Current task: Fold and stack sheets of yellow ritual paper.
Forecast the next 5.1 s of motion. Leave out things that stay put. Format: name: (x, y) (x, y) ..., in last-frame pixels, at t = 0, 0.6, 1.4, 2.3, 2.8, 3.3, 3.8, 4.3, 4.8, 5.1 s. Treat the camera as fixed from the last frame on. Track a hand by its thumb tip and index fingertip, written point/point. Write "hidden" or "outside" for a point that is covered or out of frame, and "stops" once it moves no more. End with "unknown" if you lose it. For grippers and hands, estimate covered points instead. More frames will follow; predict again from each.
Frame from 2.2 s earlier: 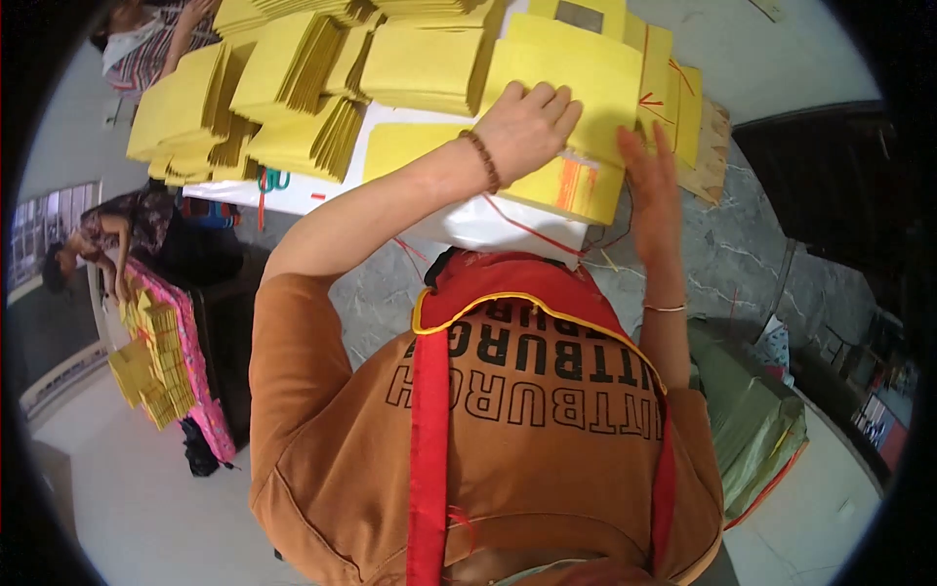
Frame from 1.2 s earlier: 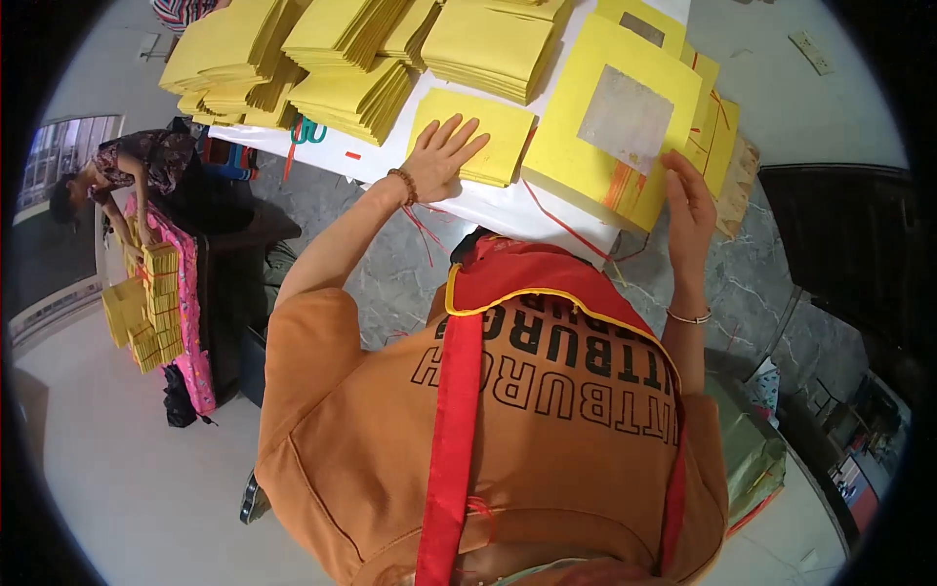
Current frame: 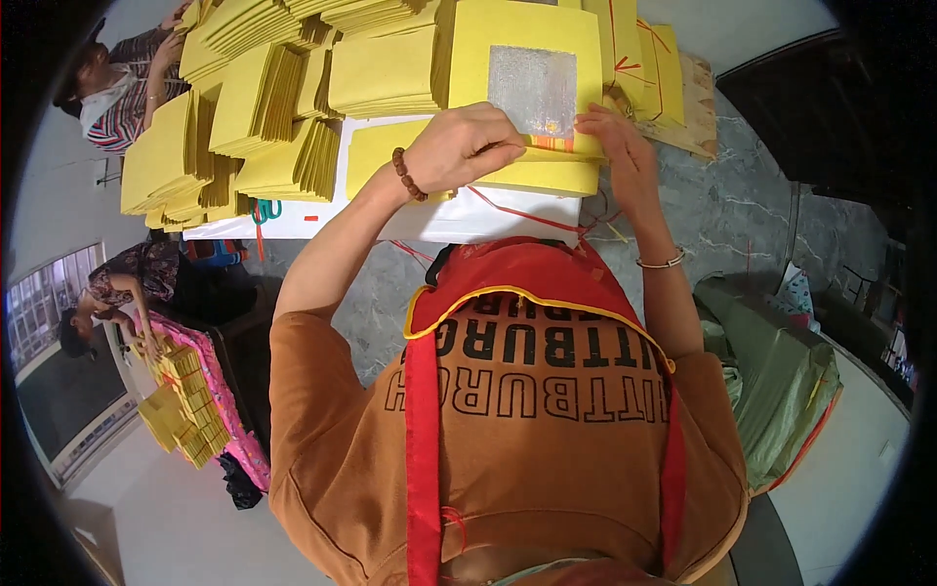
left hand: (514, 153)/(510, 148) (515, 150)/(527, 133) (506, 194)/(539, 151) (500, 186)/(539, 146) (503, 181)/(540, 144) (501, 136)/(501, 130) (501, 144)/(503, 141) (499, 143)/(501, 147) (499, 144)/(500, 147) (514, 172)/(549, 143)
right hand: (599, 129)/(581, 128) (585, 149)/(582, 129) (585, 144)/(582, 122) (589, 140)/(585, 121) (592, 135)/(587, 117) (592, 137)/(588, 118) (589, 148)/(584, 114) (589, 150)/(583, 115) (588, 149)/(582, 117) (591, 140)/(582, 120)

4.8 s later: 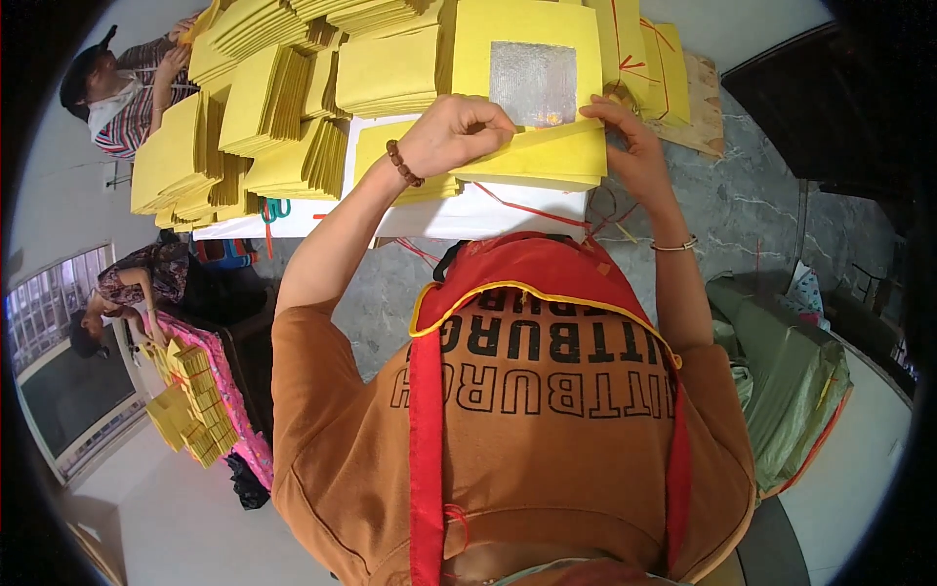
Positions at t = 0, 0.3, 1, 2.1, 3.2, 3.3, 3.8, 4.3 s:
left hand: (503, 137)/(504, 141) (518, 165)/(552, 135) (518, 152)/(538, 132) (510, 178)/(545, 138) (500, 141)/(504, 138) (499, 143)/(503, 140) (486, 120)/(485, 111) (467, 92)/(467, 88)
right hand: (591, 142)/(584, 111) (595, 133)/(585, 114) (593, 124)/(589, 101) (589, 119)/(586, 104) (609, 126)/(604, 110) (609, 124)/(604, 110) (604, 126)/(602, 108) (592, 143)/(601, 105)

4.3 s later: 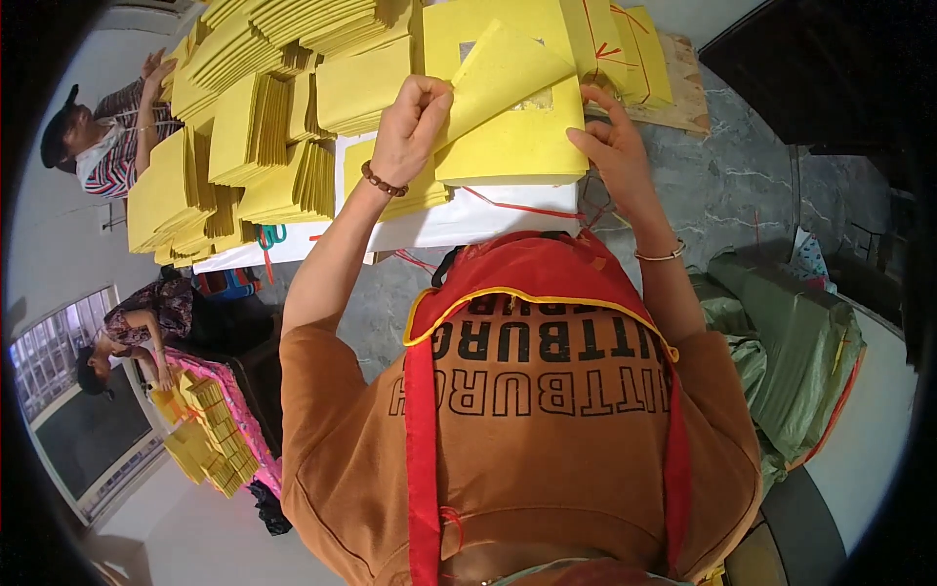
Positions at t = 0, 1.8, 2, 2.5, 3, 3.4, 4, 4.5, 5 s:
bunch of yellow sheets with silver foil: (496, 73) (489, 72) (485, 70) (472, 64) (473, 62) (479, 58) (478, 64) (464, 62) (440, 69)
left hand: (443, 99)/(442, 95) (441, 102)/(440, 105) (440, 103)/(439, 107) (417, 108)/(414, 103) (422, 109)/(418, 104) (421, 109)/(417, 106) (440, 132)/(425, 111) (415, 113)/(411, 104) (396, 116)/(393, 112)
right hand: (573, 133)/(577, 95) (567, 144)/(582, 97) (546, 163)/(564, 106) (545, 163)/(564, 108) (540, 167)/(553, 116) (539, 150)/(545, 103) (499, 105)/(487, 68) (565, 134)/(570, 102) (525, 153)/(538, 103)

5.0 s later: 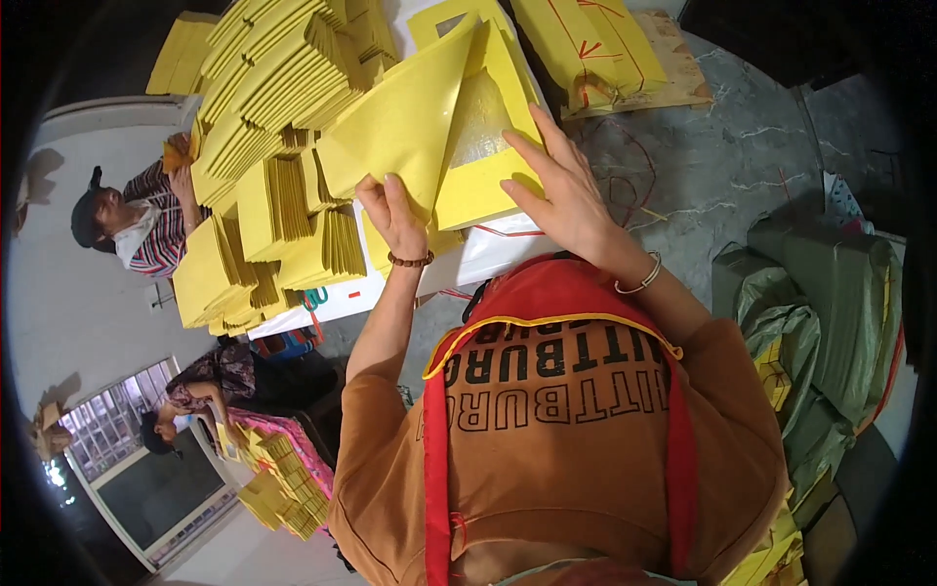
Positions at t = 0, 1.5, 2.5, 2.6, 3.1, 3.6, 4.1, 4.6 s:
bunch of yellow sheets with silver foil: (417, 125) (456, 118) (470, 128) (468, 130) (470, 128) (472, 128) (462, 131) (470, 128)
left hand: (390, 178)/(387, 174) (435, 186)/(432, 180) (471, 101)/(465, 92) (494, 93)/(468, 82) (485, 107)/(486, 107) (476, 106)/(484, 114) (463, 111)/(469, 115) (467, 109)/(474, 115)
right hand: (509, 186)/(509, 135) (546, 94)/(528, 86) (527, 110)/(514, 96) (523, 121)/(514, 101) (526, 117)/(524, 85) (542, 72)/(515, 65) (532, 71)/(520, 45) (530, 81)/(497, 75)

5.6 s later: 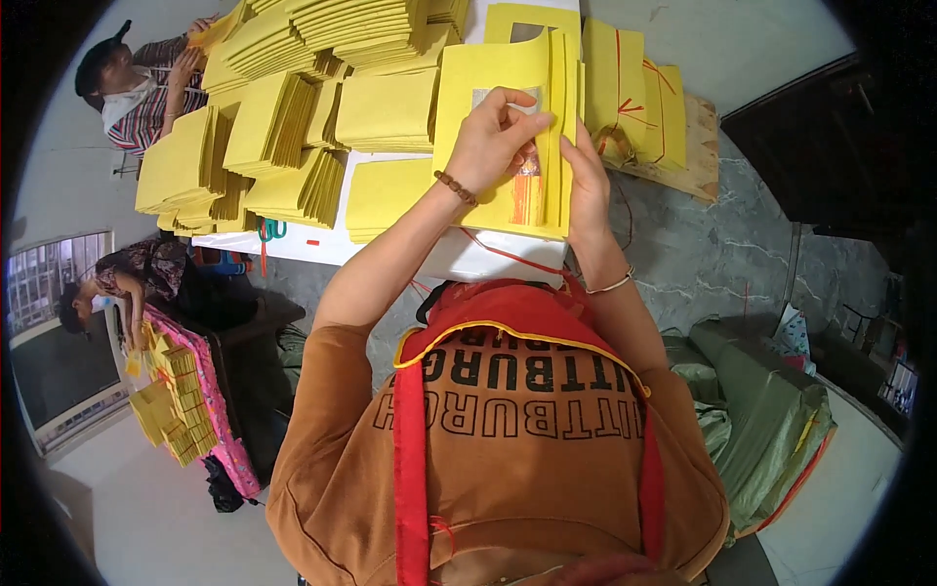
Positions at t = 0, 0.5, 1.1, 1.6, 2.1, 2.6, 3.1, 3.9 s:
left hand: (546, 119)/(531, 109) (518, 124)/(518, 99) (528, 118)/(529, 106) (523, 114)/(519, 120) (532, 106)/(522, 90) (541, 112)/(526, 94) (508, 112)/(500, 76) (520, 104)/(505, 73)
right hand: (563, 136)/(552, 104) (557, 149)/(547, 106) (543, 151)/(541, 110) (577, 127)/(544, 109) (547, 132)/(535, 110) (556, 136)/(541, 111) (548, 138)/(539, 111) (561, 132)/(540, 109)

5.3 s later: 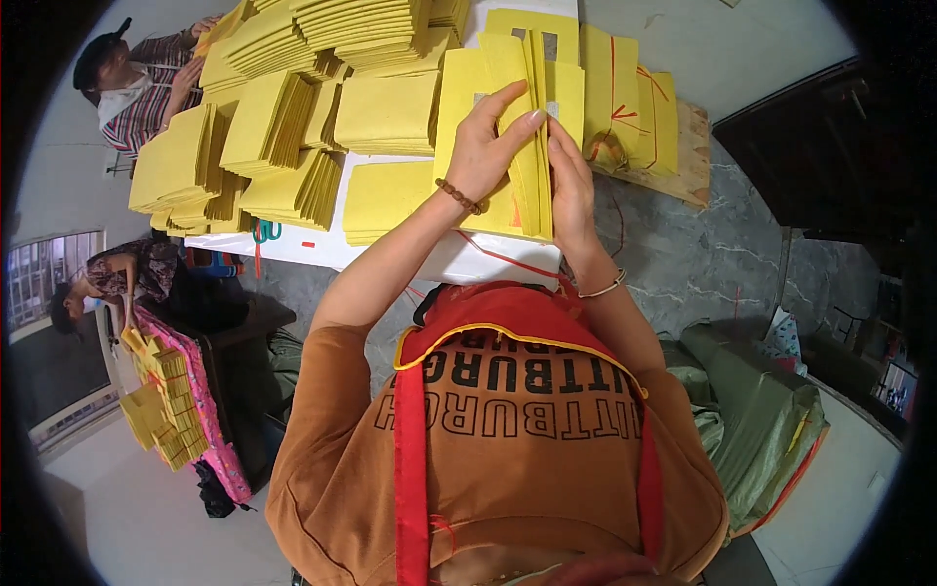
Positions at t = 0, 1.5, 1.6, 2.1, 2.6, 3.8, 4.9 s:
bunch of yellow sheets with silver foil: (501, 141) (498, 140) (498, 140) (498, 141) (497, 141) (494, 139) (511, 118)
left hand: (538, 118)/(522, 89) (512, 108)/(514, 81) (530, 114)/(526, 90) (527, 118)/(524, 100) (531, 113)/(522, 86) (512, 114)/(510, 113) (398, 111)/(395, 50)
right hand: (552, 142)/(539, 120) (547, 143)/(538, 119) (545, 144)/(539, 119) (551, 143)/(537, 118) (545, 145)/(538, 122) (585, 138)/(602, 98) (575, 143)/(555, 123)

